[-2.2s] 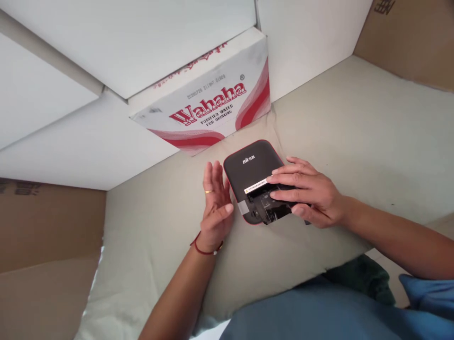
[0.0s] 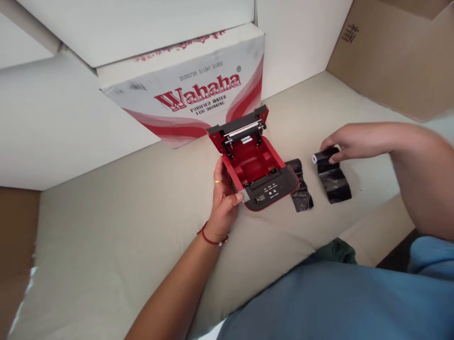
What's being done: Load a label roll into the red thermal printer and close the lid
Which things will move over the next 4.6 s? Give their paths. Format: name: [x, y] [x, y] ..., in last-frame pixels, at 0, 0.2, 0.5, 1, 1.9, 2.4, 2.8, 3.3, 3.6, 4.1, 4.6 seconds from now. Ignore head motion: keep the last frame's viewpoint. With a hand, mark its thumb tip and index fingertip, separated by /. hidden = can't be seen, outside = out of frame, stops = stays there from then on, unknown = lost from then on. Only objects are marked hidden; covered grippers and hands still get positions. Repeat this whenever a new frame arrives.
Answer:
black label roll: [295, 170] [295, 170] [297, 170] [256, 164] [250, 170] [264, 182] [268, 181] stops

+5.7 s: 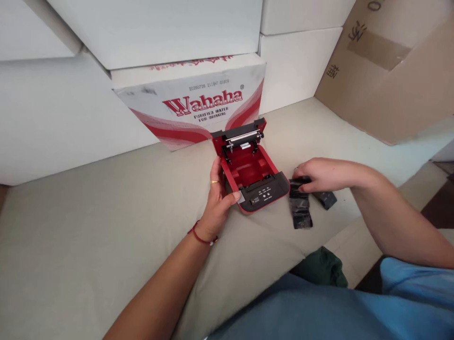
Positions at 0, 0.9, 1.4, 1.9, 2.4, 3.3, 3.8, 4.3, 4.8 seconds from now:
black label roll: [325, 196] [273, 182] [249, 175] [249, 175] [253, 178] [260, 193] stops
black label roll: [300, 185] [293, 193] stops
left hand: [241, 195]/[221, 155] [240, 194]/[220, 158] [260, 211]/[266, 194] [262, 211]/[275, 196] [264, 220]/[279, 208] [230, 193]/[247, 181] [240, 195]/[220, 158] [243, 194]/[219, 158] [241, 195]/[225, 159]

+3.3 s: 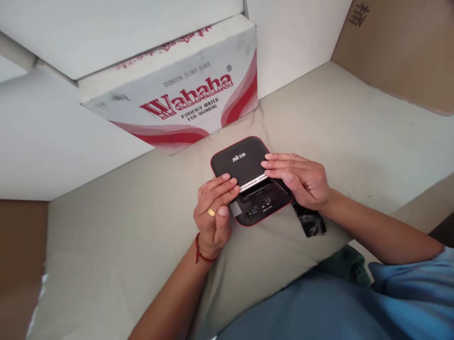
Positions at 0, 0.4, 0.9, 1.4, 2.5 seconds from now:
black label roll: [257, 198] [257, 198] [257, 198] [257, 198] [251, 178]
left hand: [222, 207]/[241, 190] [235, 207]/[208, 167] [239, 206]/[211, 163] [237, 206]/[219, 163] [236, 206]/[220, 163]
right hand: [283, 178]/[260, 177] [291, 213]/[270, 206] [289, 223]/[277, 213] [261, 172]/[265, 182] [254, 163]/[250, 167]

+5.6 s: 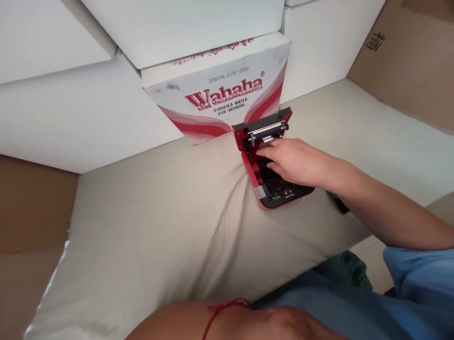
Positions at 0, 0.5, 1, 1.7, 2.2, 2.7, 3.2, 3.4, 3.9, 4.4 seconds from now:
black label roll: [271, 172] [270, 165] [271, 165] [279, 182] [291, 181] [291, 181] [291, 181] [291, 181] [291, 181] hidden
right hand: [267, 161]/[257, 161] [301, 212]/[286, 188] [314, 99]/[296, 84] [313, 156]/[287, 160] [311, 163]/[290, 170] [306, 172]/[289, 169] [320, 190]/[303, 192] [316, 191]/[303, 192] [296, 166]/[284, 163] unknown

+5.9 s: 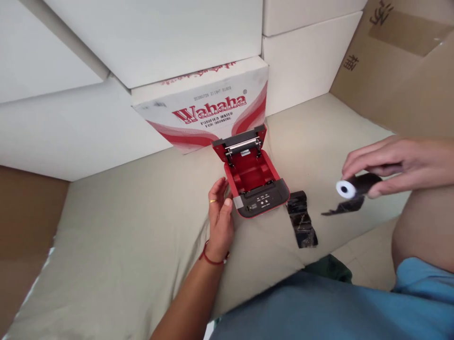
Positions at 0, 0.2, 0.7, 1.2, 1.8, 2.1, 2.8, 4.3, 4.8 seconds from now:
black label roll: [358, 187] [287, 180] [249, 175] [251, 175] [264, 196] [267, 196] [267, 196] [250, 177] [303, 180]
left hand: [228, 198]/[224, 180] [225, 214]/[217, 195] [263, 222]/[272, 197] [261, 218]/[274, 201] [267, 224]/[278, 208] [224, 199]/[238, 183] [236, 199]/[221, 164] [215, 186]/[219, 181] [224, 201]/[223, 204]
right hand: [303, 180]/[295, 169] [270, 181]/[261, 168] [252, 169]/[243, 170] [259, 125]/[252, 109] [276, 179]/[264, 177] [278, 183]/[266, 182] [284, 213]/[273, 202] [264, 180]/[256, 174] [304, 178]/[294, 170]

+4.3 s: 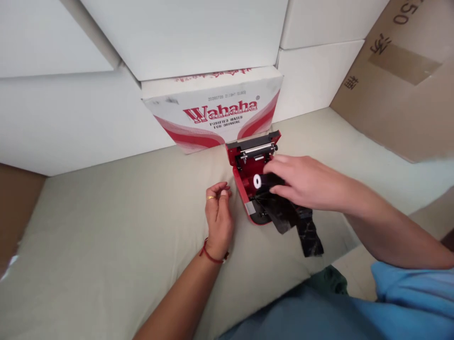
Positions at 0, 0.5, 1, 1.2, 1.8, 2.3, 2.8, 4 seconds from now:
red and black thermal printer: [259, 179] [259, 179] [259, 179] [259, 179] [259, 179] [261, 179] [264, 183] [266, 185]
black label roll: [270, 182] [316, 188] [311, 186] stops
black label roll: [306, 227] [306, 227] [315, 211] [321, 200] [258, 183] [258, 185] [271, 203] [275, 203]
left hand: [223, 189]/[225, 185] [230, 206]/[230, 209] [229, 207]/[232, 208] [226, 202]/[234, 204] [271, 228]/[281, 216] [272, 228]/[282, 221] [271, 227]/[282, 221] [249, 205]/[225, 165]
right hand: [276, 186]/[268, 179] [311, 186]/[300, 177] unknown

